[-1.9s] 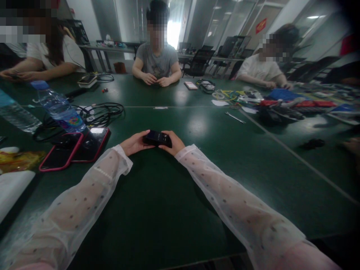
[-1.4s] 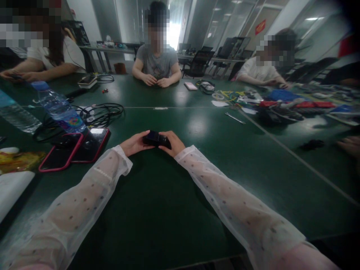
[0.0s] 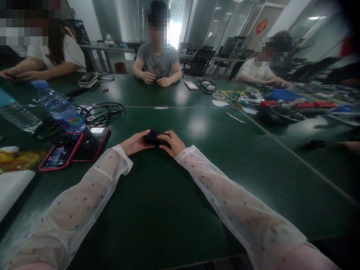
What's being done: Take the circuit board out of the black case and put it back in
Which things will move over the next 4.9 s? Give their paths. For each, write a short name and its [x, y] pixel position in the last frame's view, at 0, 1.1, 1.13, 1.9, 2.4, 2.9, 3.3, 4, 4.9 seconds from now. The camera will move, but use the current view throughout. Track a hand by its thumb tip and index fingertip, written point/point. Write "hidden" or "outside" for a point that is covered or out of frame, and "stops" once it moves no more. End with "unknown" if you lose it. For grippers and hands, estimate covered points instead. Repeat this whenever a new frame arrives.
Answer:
black plastic case: [157, 139] [198, 117] [199, 117] [197, 123] [196, 123] [196, 123] [196, 123] [196, 123] [162, 133]
right hand: [161, 146]/[158, 137] [199, 124]/[204, 116] [200, 124]/[204, 116] [198, 130]/[201, 120] [198, 130]/[201, 120] [198, 130]/[201, 120] [198, 130]/[200, 121] [198, 129]/[202, 120] [169, 141]/[167, 128]

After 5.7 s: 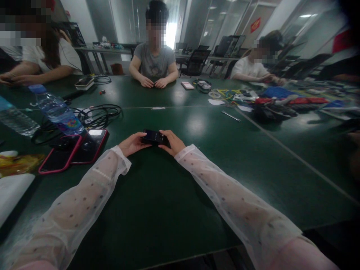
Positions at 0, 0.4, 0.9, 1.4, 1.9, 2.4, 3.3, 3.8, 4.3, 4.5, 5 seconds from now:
black plastic case: [155, 138] [156, 137] [154, 135] [155, 136] [155, 136] [156, 137] [181, 115] [190, 119] stops
right hand: [160, 146]/[159, 131] [160, 145]/[160, 131] [166, 136]/[163, 130] [168, 136]/[167, 131] [168, 137]/[167, 131] [159, 145]/[161, 130] [180, 121]/[187, 113] [189, 124]/[195, 116] stops

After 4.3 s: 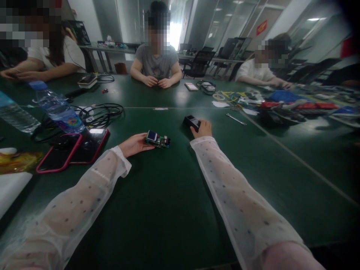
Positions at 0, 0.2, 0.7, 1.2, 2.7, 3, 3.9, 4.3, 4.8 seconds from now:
black plastic case: [192, 124] [192, 125] [192, 124] [193, 124] [162, 136] [159, 139] stops
right hand: [192, 128]/[198, 122] [191, 128]/[198, 122] [191, 128]/[198, 121] [192, 127]/[199, 121] [164, 145]/[168, 130] [161, 147]/[164, 132] [160, 149]/[161, 135] stops

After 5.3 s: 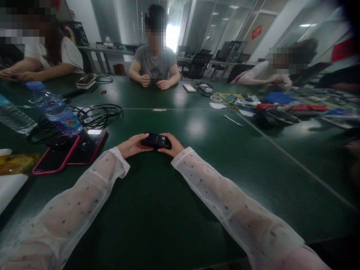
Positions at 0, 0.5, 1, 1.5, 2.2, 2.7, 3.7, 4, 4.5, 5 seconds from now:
black plastic case: [156, 141] [156, 142] [156, 141] [156, 141] [156, 141] [161, 136] [192, 125] stops
right hand: [159, 151]/[159, 136] [159, 151]/[160, 135] [159, 150]/[160, 135] [159, 149]/[160, 136] [159, 150]/[160, 136] [162, 143]/[166, 131] [191, 130]/[198, 124] stops

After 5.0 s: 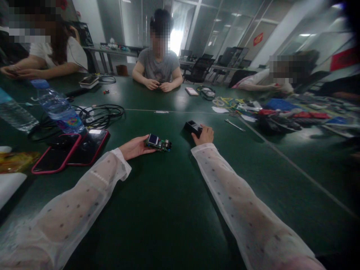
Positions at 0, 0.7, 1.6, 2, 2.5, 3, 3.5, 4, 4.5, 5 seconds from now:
black plastic case: [193, 129] [194, 129] [194, 125] [162, 136] [158, 144] [159, 143] [158, 141] [159, 141] [158, 142] [162, 139]
right hand: [192, 134]/[201, 125] [193, 135]/[201, 127] [193, 131]/[201, 123] [164, 143]/[168, 130] [161, 152]/[163, 138] [161, 152]/[164, 138] [170, 140]/[168, 136] [170, 140]/[168, 136] [165, 142]/[164, 137] [164, 146]/[167, 134]

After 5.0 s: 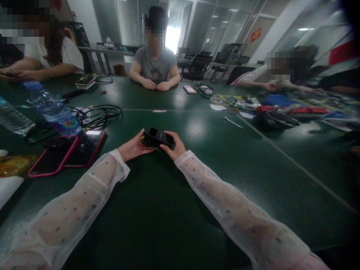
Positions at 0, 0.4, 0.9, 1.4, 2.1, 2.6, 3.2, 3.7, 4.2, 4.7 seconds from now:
black plastic case: [159, 138] [194, 118] [198, 127] stops
left hand: [145, 130]/[153, 136] [147, 134]/[153, 136] [148, 137]/[153, 138] stops
right hand: [161, 145]/[164, 133] [192, 125]/[202, 116] [198, 131]/[205, 125] stops

